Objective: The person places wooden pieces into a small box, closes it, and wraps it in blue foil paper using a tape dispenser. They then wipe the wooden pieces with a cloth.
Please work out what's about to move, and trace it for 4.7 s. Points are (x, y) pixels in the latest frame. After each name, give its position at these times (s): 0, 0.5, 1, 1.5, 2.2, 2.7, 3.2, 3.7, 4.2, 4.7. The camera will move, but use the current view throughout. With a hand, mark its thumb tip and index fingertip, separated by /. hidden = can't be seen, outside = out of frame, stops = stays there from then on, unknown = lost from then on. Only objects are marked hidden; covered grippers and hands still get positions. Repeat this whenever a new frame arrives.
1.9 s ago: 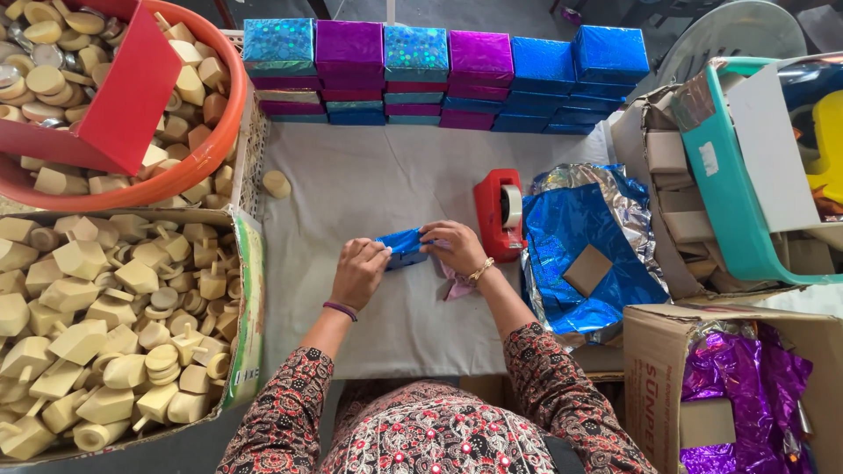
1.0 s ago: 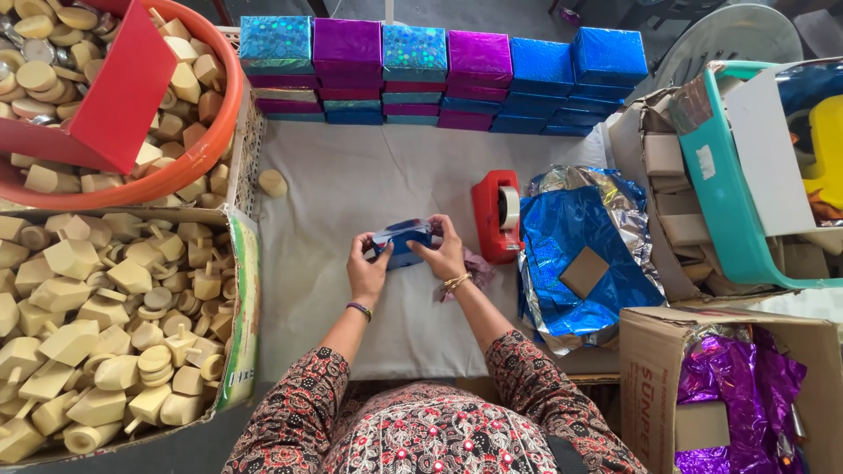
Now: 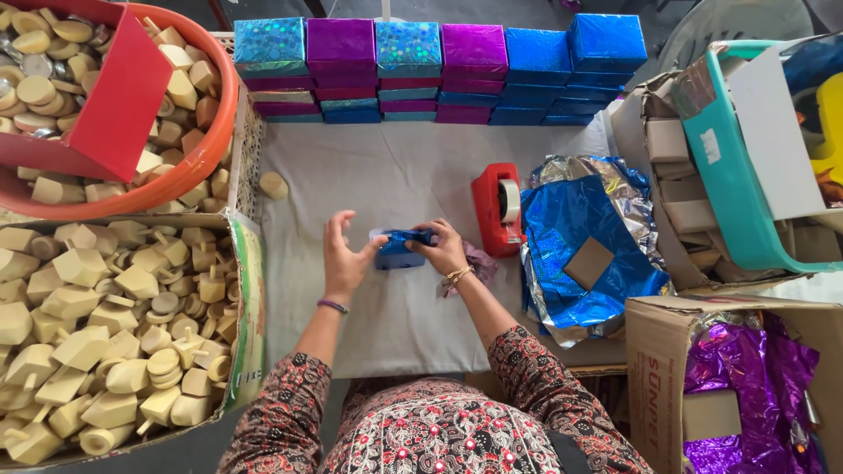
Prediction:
left hand: (385, 237)/(353, 217) (385, 248)/(378, 245) (386, 246)/(368, 231) (387, 248)/(374, 227) (386, 237)/(375, 239) (397, 251)/(372, 228) (380, 240)/(370, 245) (378, 246)/(372, 246) (382, 247)/(363, 223) (380, 242)/(377, 236)
right hand: (408, 245)/(414, 230) (405, 246)/(413, 230) (405, 241)/(434, 229) (421, 238)/(417, 238) (417, 239)/(430, 215) (417, 240)/(427, 220) (415, 241)/(426, 224) (414, 241)/(425, 224) (416, 243)/(420, 222) (417, 241)/(419, 232)

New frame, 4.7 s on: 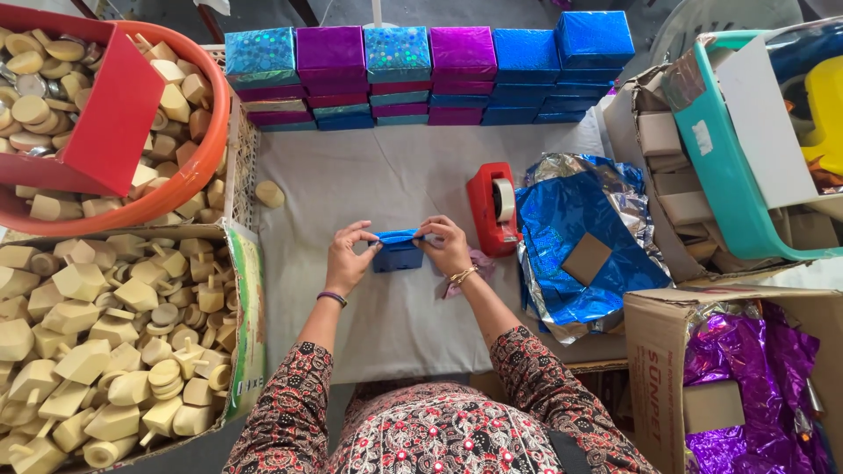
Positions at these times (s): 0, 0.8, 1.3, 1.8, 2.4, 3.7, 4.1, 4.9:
left hand: (378, 245)/(375, 239) (391, 260)/(380, 248) (387, 255)/(383, 248) (384, 260)/(392, 246) stops
right hand: (415, 242)/(417, 233) (416, 247)/(416, 242) (413, 246)/(409, 240) (424, 244)/(422, 238) (511, 226)/(514, 225) (479, 259)/(481, 253) (415, 217)/(418, 209) (413, 227)/(431, 205)

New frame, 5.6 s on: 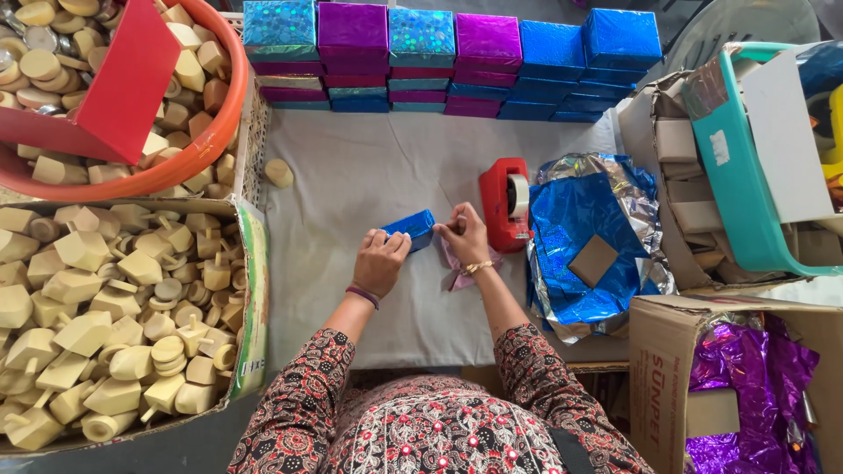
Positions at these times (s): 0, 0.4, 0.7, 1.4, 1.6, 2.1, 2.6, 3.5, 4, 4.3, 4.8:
left hand: (399, 249)/(406, 235) (400, 249)/(406, 234) (399, 250)/(405, 235) (399, 250)/(405, 235) (400, 249)/(405, 234) (402, 250)/(406, 234) (402, 251)/(405, 233) (394, 255)/(388, 231) (387, 257)/(393, 243) stops
right hand: (435, 225)/(453, 219) (433, 225)/(446, 220) (432, 224)/(439, 215) (429, 227)/(433, 217) (430, 235)/(430, 212) (422, 254)/(448, 212) (441, 239)/(424, 215) (406, 242)/(403, 229) (461, 230)/(466, 217) (527, 229)/(532, 225) (528, 225)/(527, 224)

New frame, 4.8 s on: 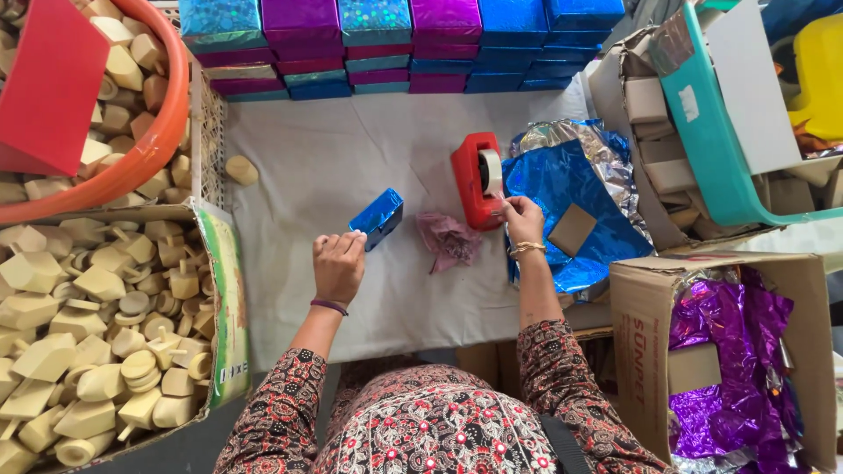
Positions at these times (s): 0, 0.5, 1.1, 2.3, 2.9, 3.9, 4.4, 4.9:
small box wrapped in blue foil: (377, 219) (376, 218) (377, 218) (375, 217) (377, 217) (345, 243) (445, 117) (525, 22)
left hand: (362, 243)/(364, 236) (361, 240)/(363, 235) (365, 245)/(368, 237) (363, 241)/(365, 228) (379, 246)/(362, 218) (329, 255)/(321, 247) (387, 269)/(356, 235) (395, 290)/(372, 247)
right hand: (503, 201)/(502, 201) (502, 215)/(521, 203) (427, 246)/(428, 240) (376, 230)/(392, 235) (390, 252)/(400, 266) (366, 246)/(383, 226) (477, 138)/(495, 134) (548, 37)/(561, 49)

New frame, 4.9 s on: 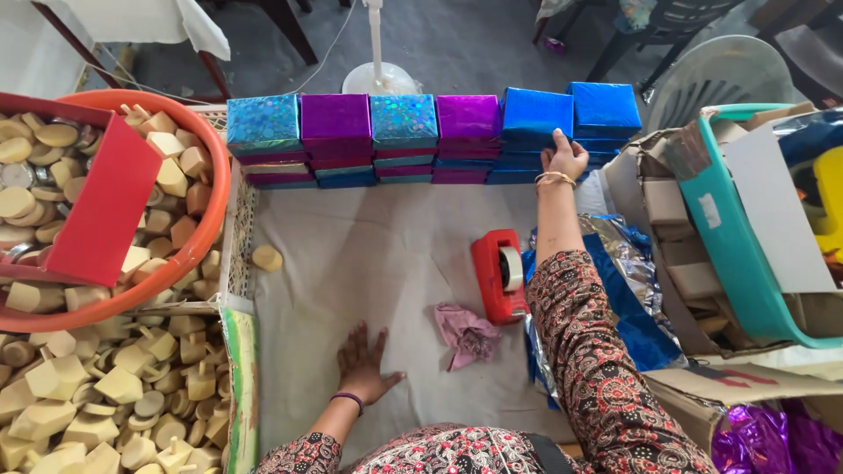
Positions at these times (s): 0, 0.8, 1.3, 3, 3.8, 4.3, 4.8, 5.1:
small box wrapped in blue foil: (537, 116) (534, 110) (535, 107) (518, 123) stops
crumpled pink cloth: (465, 334) (465, 334) (465, 334) (465, 334) (465, 334) (465, 334) (465, 334) (436, 333)
faceted wooden spinning top: hidden hidden hidden hidden (176, 365) (391, 337) (374, 331) (374, 331)
faceted wooden spinning top: hidden hidden hidden hidden (191, 410) (394, 370) (400, 338) (400, 338)
left hand: (403, 376)/(381, 328) (401, 375)/(380, 327) (401, 377)/(380, 329) (166, 364)/(132, 347) (169, 353)/(171, 346) (315, 362)/(314, 344) (168, 388)/(144, 372) (172, 385)/(150, 366)
right hand: (560, 128)/(573, 137) (505, 130)/(534, 119) (501, 127)/(534, 114) outside (412, 360)/(408, 352) (384, 336)/(394, 312) (403, 317)/(421, 282) (441, 337)/(450, 310)

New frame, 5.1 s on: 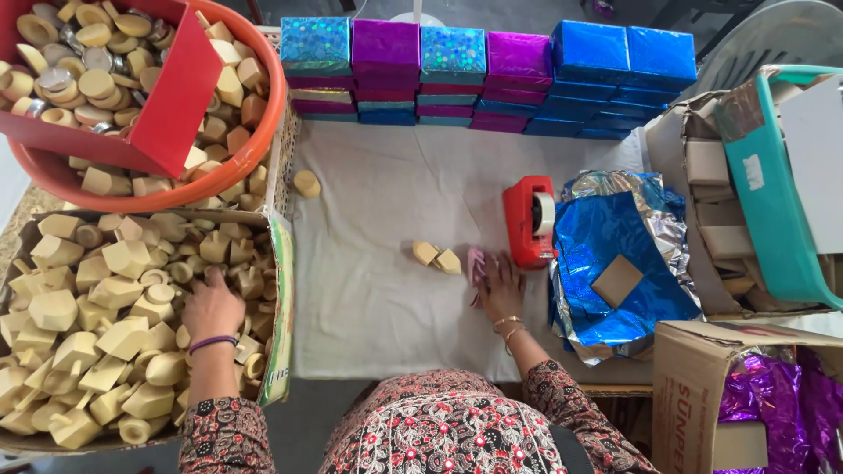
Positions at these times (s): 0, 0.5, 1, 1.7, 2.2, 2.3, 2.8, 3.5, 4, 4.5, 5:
crumpled pink cloth: (478, 270) (479, 272) (481, 273) (484, 275) (484, 278) (484, 279) (483, 276) (480, 281) (482, 280) (480, 289) (453, 358)
round wooden piece: hidden hidden hidden (212, 275) (404, 261) (409, 255) (432, 226) stops
round wooden piece: hidden hidden hidden (220, 303) (308, 288) (323, 286) (393, 275) stops
round wooden piece: hidden hidden hidden hidden hidden hidden hidden (310, 293) (326, 315) (340, 334) (353, 351)
left hand: (231, 293)/(212, 274) (239, 300)/(219, 270) (231, 304)/(223, 301) (217, 275)/(217, 270) (405, 261)/(406, 260) (407, 259)/(406, 256) (244, 269)/(237, 261) (296, 261)/(289, 271) (404, 341)/(402, 311) (371, 367)/(371, 349) (361, 351)/(357, 338)
right hand: (478, 279)/(489, 254) (481, 282)/(490, 258) (483, 281)/(492, 258) (486, 285)/(495, 261) (486, 288)/(496, 264) (486, 288)/(496, 265) (485, 286)/(494, 263) (484, 293)/(491, 270) (485, 296)/(491, 275) (486, 306)/(488, 295) (460, 350)/(459, 345)

